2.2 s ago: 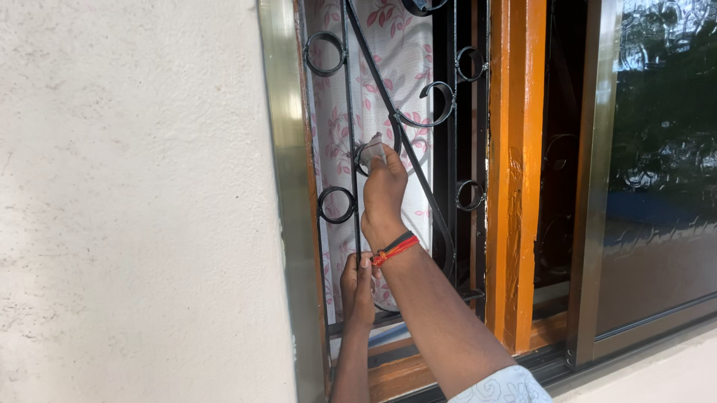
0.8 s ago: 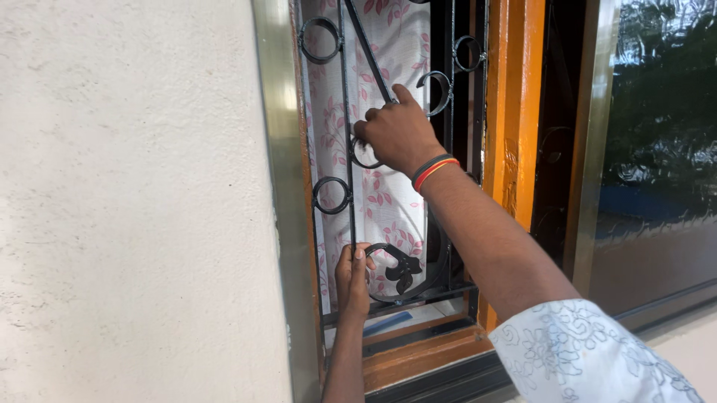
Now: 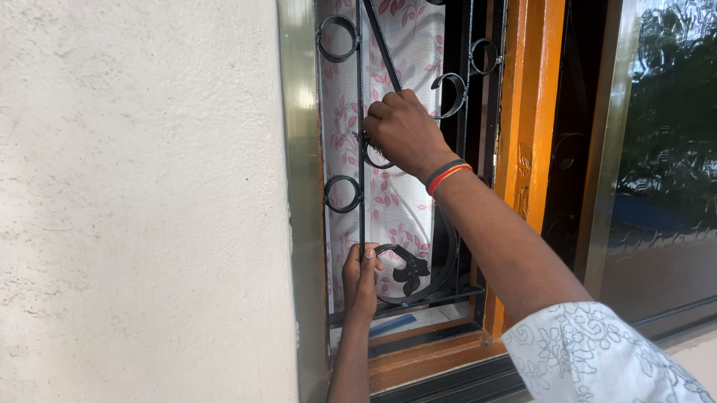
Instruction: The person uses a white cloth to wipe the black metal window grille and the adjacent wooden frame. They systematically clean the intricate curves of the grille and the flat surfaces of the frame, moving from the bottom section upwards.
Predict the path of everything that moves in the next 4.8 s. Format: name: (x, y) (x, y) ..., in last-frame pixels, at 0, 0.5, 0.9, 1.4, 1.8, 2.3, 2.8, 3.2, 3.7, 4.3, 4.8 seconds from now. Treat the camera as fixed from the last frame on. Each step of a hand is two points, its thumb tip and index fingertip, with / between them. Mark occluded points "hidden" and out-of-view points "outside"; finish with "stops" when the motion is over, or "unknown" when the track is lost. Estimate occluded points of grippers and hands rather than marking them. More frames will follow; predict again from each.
small white cloth: (367, 141) (361, 135) (372, 125) (366, 132) (362, 138) (355, 129) (377, 152) (432, 93) (377, 164) (391, 123) (372, 141)
right hand: (377, 128)/(375, 129) (372, 138)/(366, 137) (381, 154)/(369, 157) (378, 110)/(379, 110) (370, 136)/(369, 129) (376, 137)/(368, 137) (395, 167)/(387, 165) (458, 74)/(459, 72) (387, 182)/(385, 170) (406, 145)/(392, 130) (371, 147)/(378, 142)

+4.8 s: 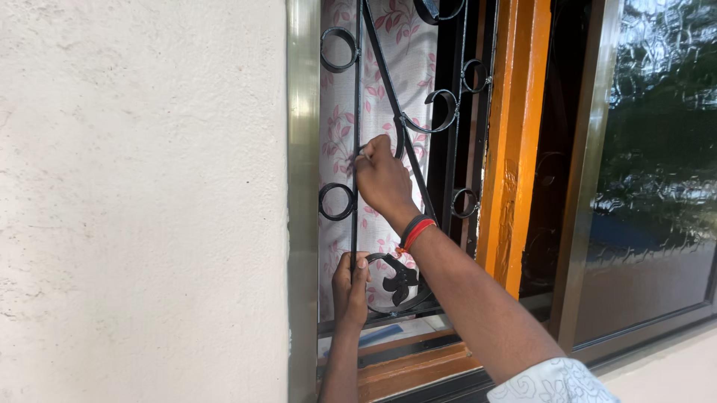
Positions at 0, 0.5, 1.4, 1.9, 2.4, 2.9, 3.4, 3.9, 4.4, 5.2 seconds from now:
small white cloth: (364, 151) (368, 169) (399, 105) (431, 106) (384, 101) (436, 116) (435, 104) (435, 107) (425, 130) (406, 108)
right hand: (363, 157)/(370, 153) (363, 175)/(366, 164) (417, 129)/(407, 98) (444, 135)/(448, 115) (393, 129)/(391, 105) (469, 151)/(439, 116) (485, 142)/(440, 113) (471, 135)/(440, 110) (445, 147)/(431, 115) (406, 133)/(404, 109)

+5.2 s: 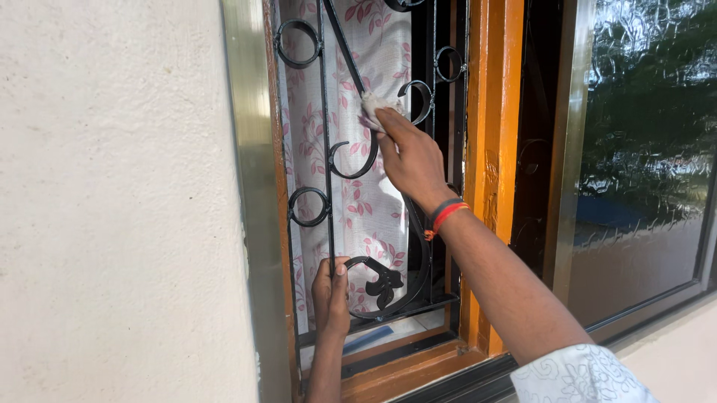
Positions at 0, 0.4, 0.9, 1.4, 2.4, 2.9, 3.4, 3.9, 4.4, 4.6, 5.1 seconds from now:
small white cloth: (378, 110) (357, 103) (355, 79) outside (360, 75) (353, 60) outside (357, 92) (411, 139) (396, 145) (392, 154)
right hand: (380, 137)/(376, 111) (366, 110)/(361, 103) (356, 77)/(367, 44) (322, 1)/outside (363, 83)/(374, 83) (355, 63)/(364, 65) (335, 2)/(347, 4) (365, 83)/(369, 80) (418, 129)/(417, 134) (397, 140)/(398, 135) (388, 148)/(411, 145)

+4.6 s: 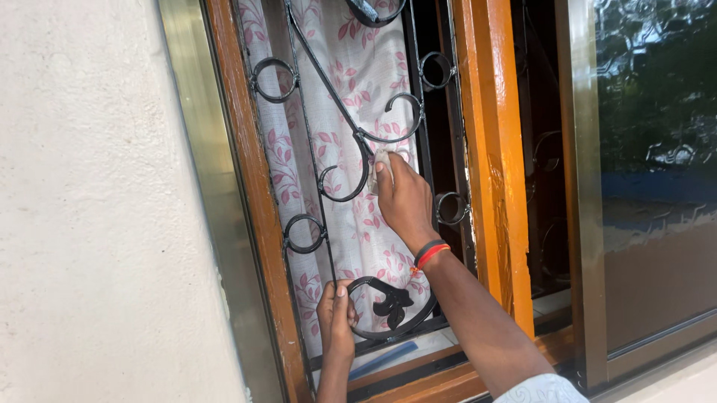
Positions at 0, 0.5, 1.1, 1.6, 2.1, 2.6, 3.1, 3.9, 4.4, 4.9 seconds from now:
small white cloth: (381, 169) (383, 175) (376, 174) (364, 163) (387, 205) (380, 182) (364, 156) (396, 207) (367, 255) (334, 268)
left hand: (340, 287)/(354, 286) (338, 289)/(353, 286) (335, 288)/(350, 284) (334, 291)/(348, 287) (332, 296)/(349, 291) (333, 288)/(348, 284) (335, 289)/(350, 287) (336, 288)/(351, 285) (332, 292)/(346, 288) (326, 288)/(339, 295)
right hand: (380, 164)/(383, 158) (377, 170)/(403, 163) (378, 188)/(383, 168) (364, 175)/(369, 166) (386, 211)/(390, 203) (379, 192)/(388, 185) (365, 168)/(372, 157) (400, 217)/(400, 205) (362, 255)/(372, 235) (339, 274)/(333, 246)

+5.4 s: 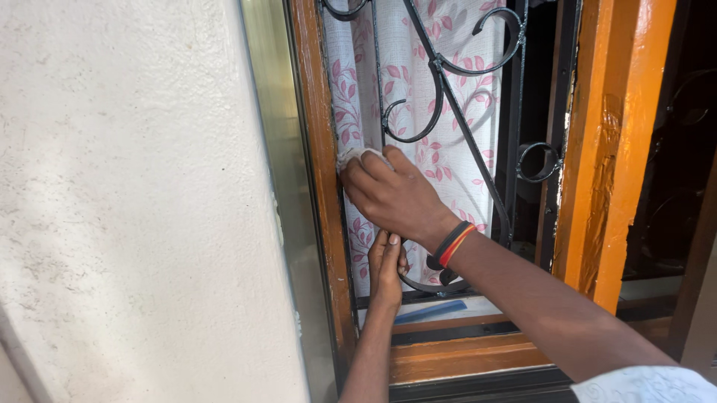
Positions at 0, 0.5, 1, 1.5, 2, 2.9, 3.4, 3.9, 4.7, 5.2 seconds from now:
small white cloth: (356, 159) (374, 168) (359, 171) (375, 146) (380, 156) (359, 160) (369, 175) (363, 170) (369, 165) (361, 161)
left hand: (394, 234)/(408, 229) (397, 237)/(409, 235) (409, 241)/(403, 222) (395, 235)/(410, 235) (397, 236)/(411, 236) (404, 242)/(402, 222) (396, 244)/(409, 247) (406, 237)/(410, 234) (404, 239)/(407, 240) (402, 238)/(412, 225)
right hand: (362, 186)/(349, 172) (377, 203)/(365, 182) (366, 197)/(370, 146) (377, 192)/(350, 170) (391, 189)/(374, 174) (350, 177)/(349, 162) (357, 242)/(367, 235) (397, 189)/(403, 182) (356, 212)/(353, 195) (381, 122)/(358, 142)

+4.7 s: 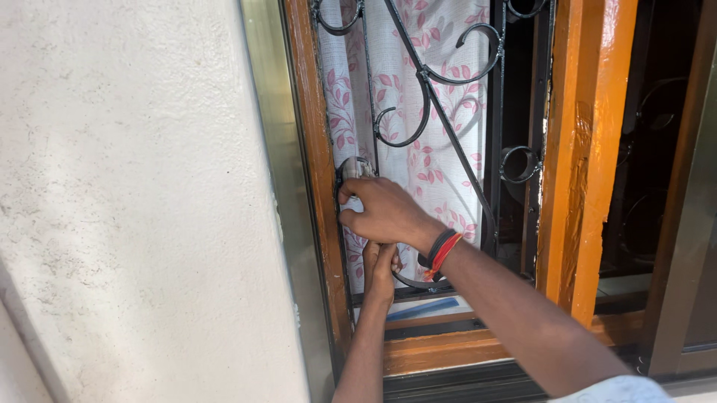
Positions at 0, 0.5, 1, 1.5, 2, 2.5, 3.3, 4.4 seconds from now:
small white cloth: (356, 170) (349, 167) (373, 177) (575, 229) (528, 274) (466, 308) (483, 309) (404, 323)
left hand: (392, 240)/(396, 241) (390, 238)/(400, 226) (409, 245)/(406, 225) (393, 234)/(402, 231) (396, 234)/(404, 233) (395, 232)/(403, 231) (395, 234)/(402, 234) (396, 238)/(402, 236)
right hand: (345, 213)/(342, 198) (366, 130)/(346, 149) (407, 156)/(376, 156) (548, 270)/(566, 226) (518, 309)/(519, 297) (466, 336)/(460, 323) (498, 321)/(495, 317) (387, 361)/(374, 340)

